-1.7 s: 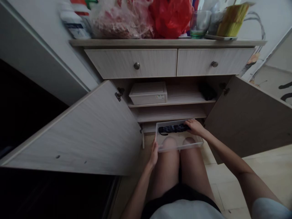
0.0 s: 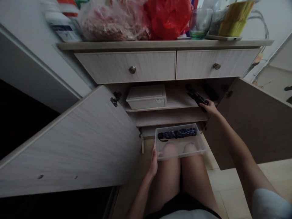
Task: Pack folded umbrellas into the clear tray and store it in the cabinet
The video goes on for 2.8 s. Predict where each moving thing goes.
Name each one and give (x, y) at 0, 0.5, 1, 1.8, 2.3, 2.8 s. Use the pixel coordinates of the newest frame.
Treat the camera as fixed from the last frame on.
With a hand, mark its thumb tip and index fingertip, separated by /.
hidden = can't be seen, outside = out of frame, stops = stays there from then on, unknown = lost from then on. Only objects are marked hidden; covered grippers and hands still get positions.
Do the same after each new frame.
dark plaid folded umbrella: (197, 97) (184, 141) (177, 145) (179, 142) stops
right hand: (199, 104)/(201, 101) (200, 143)/(192, 136) (191, 145)/(185, 137) (192, 125)/(192, 118) (211, 100)/(212, 96) (208, 100)/(214, 95)

